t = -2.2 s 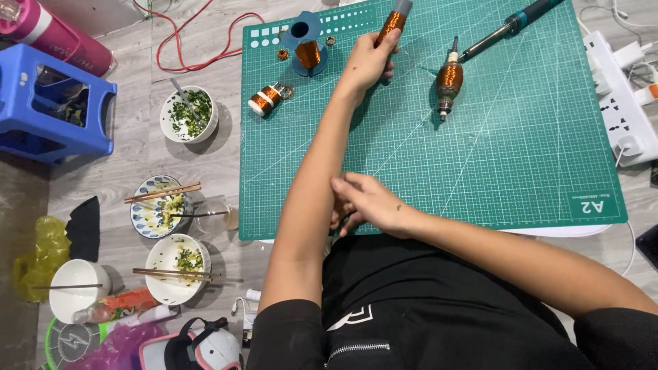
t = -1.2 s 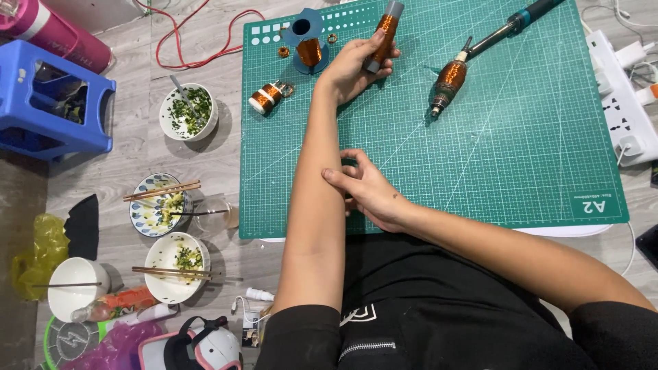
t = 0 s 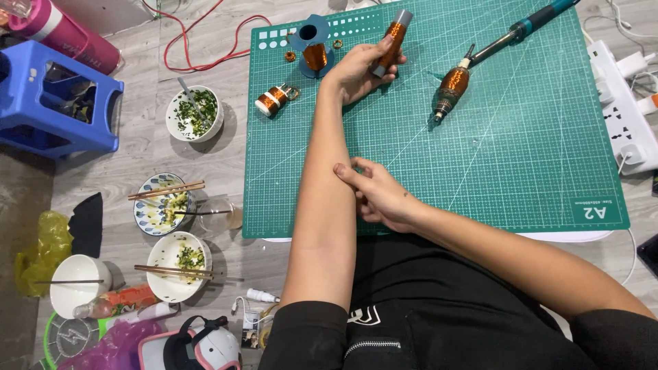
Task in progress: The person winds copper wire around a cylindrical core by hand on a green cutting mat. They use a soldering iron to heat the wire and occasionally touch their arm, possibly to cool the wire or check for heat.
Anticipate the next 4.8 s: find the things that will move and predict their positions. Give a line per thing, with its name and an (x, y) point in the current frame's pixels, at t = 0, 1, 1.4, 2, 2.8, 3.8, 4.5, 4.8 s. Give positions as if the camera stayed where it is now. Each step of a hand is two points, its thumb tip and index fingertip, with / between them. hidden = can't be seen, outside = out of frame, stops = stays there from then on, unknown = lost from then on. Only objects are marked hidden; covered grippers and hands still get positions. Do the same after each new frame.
gray tube wound with copper wire: (392, 43) (390, 44) (389, 49) (341, 12) (349, 28) (387, 84) (380, 65) (376, 90)
copper-wound motor armature: (453, 84) (454, 80) (452, 79) (477, 71) (484, 74) hidden (493, 70) (493, 70)
left hand: (390, 40)/(401, 54) (389, 46)/(400, 58) (389, 53)/(399, 65) (351, 20)/(348, 22) (362, 47)/(356, 21) (394, 95)/(391, 80) (388, 81)/(387, 49) (377, 99)/(379, 79)
right hand: (339, 168)/(337, 174) (423, 102)/(457, 126) (467, 92)/(482, 110) (506, 80)/(506, 83) (475, 77)/(480, 40) (431, 71)/(420, 69) (410, 105)/(400, 106) (410, 88)/(413, 91)

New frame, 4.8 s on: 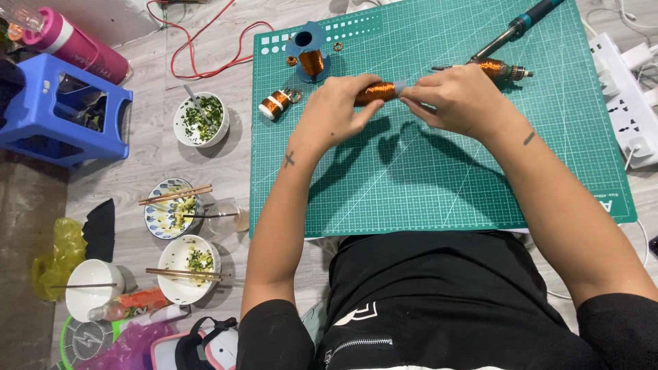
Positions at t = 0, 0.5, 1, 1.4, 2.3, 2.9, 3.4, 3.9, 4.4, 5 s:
gray tube wound with copper wire: (376, 92) (381, 102) (380, 78) (387, 90) (385, 83) (364, 65) (335, 52) (333, 50) (319, 46) (325, 47)
left hand: (377, 102)/(379, 81) (384, 119)/(392, 96) (384, 86)/(386, 64) (388, 98)/(386, 80) (400, 102)/(392, 75) (386, 70)/(377, 42) (353, 51)/(346, 26) (348, 48)/(346, 27) (336, 41)/(335, 29) (344, 44)/(338, 24)
right hand: (410, 90)/(414, 93) (427, 95)/(408, 84) (409, 93)/(409, 95) (412, 92)/(409, 93) (413, 89)/(410, 87) (407, 91)/(412, 29) (414, 81)/(418, 25) (410, 86)/(421, 80) (423, 76)/(426, 65) (421, 86)/(397, 70)

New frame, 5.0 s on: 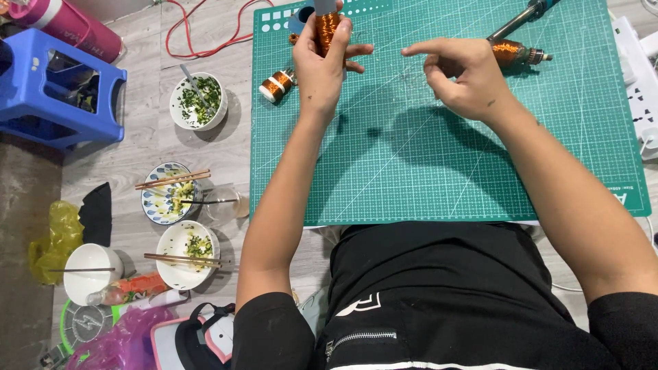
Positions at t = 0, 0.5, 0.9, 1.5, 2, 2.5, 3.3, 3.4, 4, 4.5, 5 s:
gray tube wound with copper wire: (328, 29) (328, 30) (346, 36) (369, 51) (361, 44) (359, 45) (361, 48) (363, 48) (367, 50) (365, 50) (372, 53)
left hand: (348, 25)/(342, 3) (348, 25)/(343, 7) (365, 36)/(364, 13) (393, 58)/(393, 28) (382, 46)/(383, 22) (380, 46)/(381, 23) (385, 50)/(384, 28) (385, 52)/(385, 32) (389, 55)/(388, 33) (389, 55)/(390, 34) (395, 58)/(395, 37)
right hand: (430, 72)/(405, 54) (429, 82)/(400, 71) (414, 122)/(390, 90) (422, 57)/(415, 61) (474, 23)/(457, 8) (486, 15)/(476, 12) (437, 36)/(449, 12) (447, 25)/(445, 20) (439, 47)/(419, 38) (425, 63)/(439, 7) (393, 77)/(408, 51)

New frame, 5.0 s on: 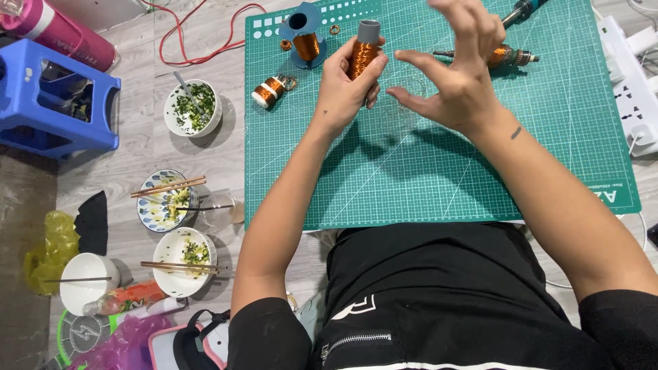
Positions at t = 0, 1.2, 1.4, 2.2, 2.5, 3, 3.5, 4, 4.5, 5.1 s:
gray tube wound with copper wire: (363, 57) (367, 58) (367, 56) (371, 59) (371, 59) (374, 63) (376, 64) (376, 64) (367, 58) (364, 58)
left hand: (385, 61)/(385, 40) (390, 64)/(389, 42) (390, 63)/(389, 41) (395, 68)/(394, 45) (394, 67)/(393, 44) (394, 71)/(394, 49) (397, 73)/(394, 47) (398, 71)/(391, 41) (390, 63)/(388, 41) (389, 66)/(385, 40)
right hand: (384, 80)/(398, 53) (409, 70)/(405, 61) (407, 77)/(401, 62) (406, 78)/(403, 74) (407, 74)/(405, 69) (406, 80)/(405, 70) (405, 78)/(410, 74) (406, 77)/(399, 62) (408, 71)/(400, 60) (409, 76)/(400, 67)

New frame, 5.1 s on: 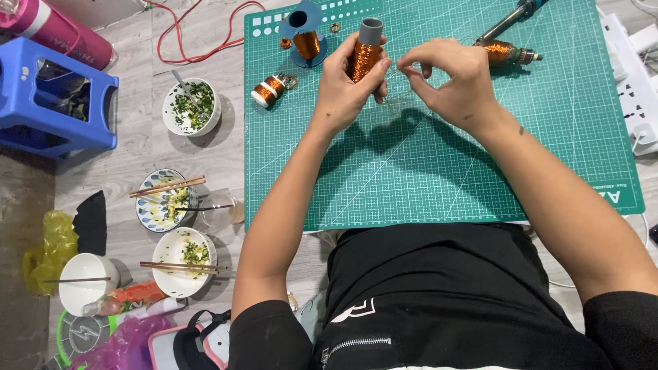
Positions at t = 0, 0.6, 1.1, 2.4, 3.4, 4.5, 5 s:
gray tube wound with copper wire: (365, 57) (371, 61) (371, 65) (363, 57) (352, 54) stops
left hand: (390, 65)/(386, 39) (394, 70)/(389, 39) (395, 73)/(388, 41) (386, 64)/(378, 36) (374, 53)/(365, 30) (377, 56)/(370, 32) (378, 57)/(372, 34)
right hand: (410, 74)/(401, 66) (411, 73)/(401, 67) (405, 75)/(402, 72) (458, 29)/(466, 3) (421, 95)/(415, 45) (443, 66)/(430, 71) (437, 49)/(437, 49)

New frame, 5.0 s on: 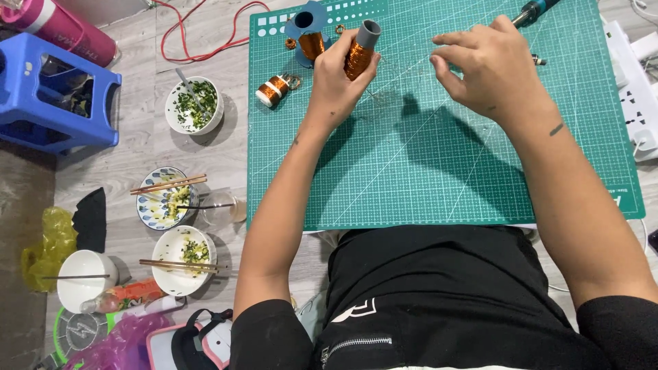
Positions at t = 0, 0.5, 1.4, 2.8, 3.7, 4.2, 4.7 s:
gray tube wound with copper wire: (359, 56) (368, 61) (373, 64) (383, 67) (372, 65) stops
left hand: (380, 58)/(374, 35) (389, 63)/(381, 40) (396, 67)/(389, 45) (408, 76)/(404, 55) (400, 69)/(395, 59) stops
right hand: (439, 51)/(439, 51) (419, 86)/(417, 28) (422, 64)/(422, 45) (412, 82)/(412, 82) (418, 67)/(422, 58) (426, 54)/(425, 51) (422, 64)/(425, 62)

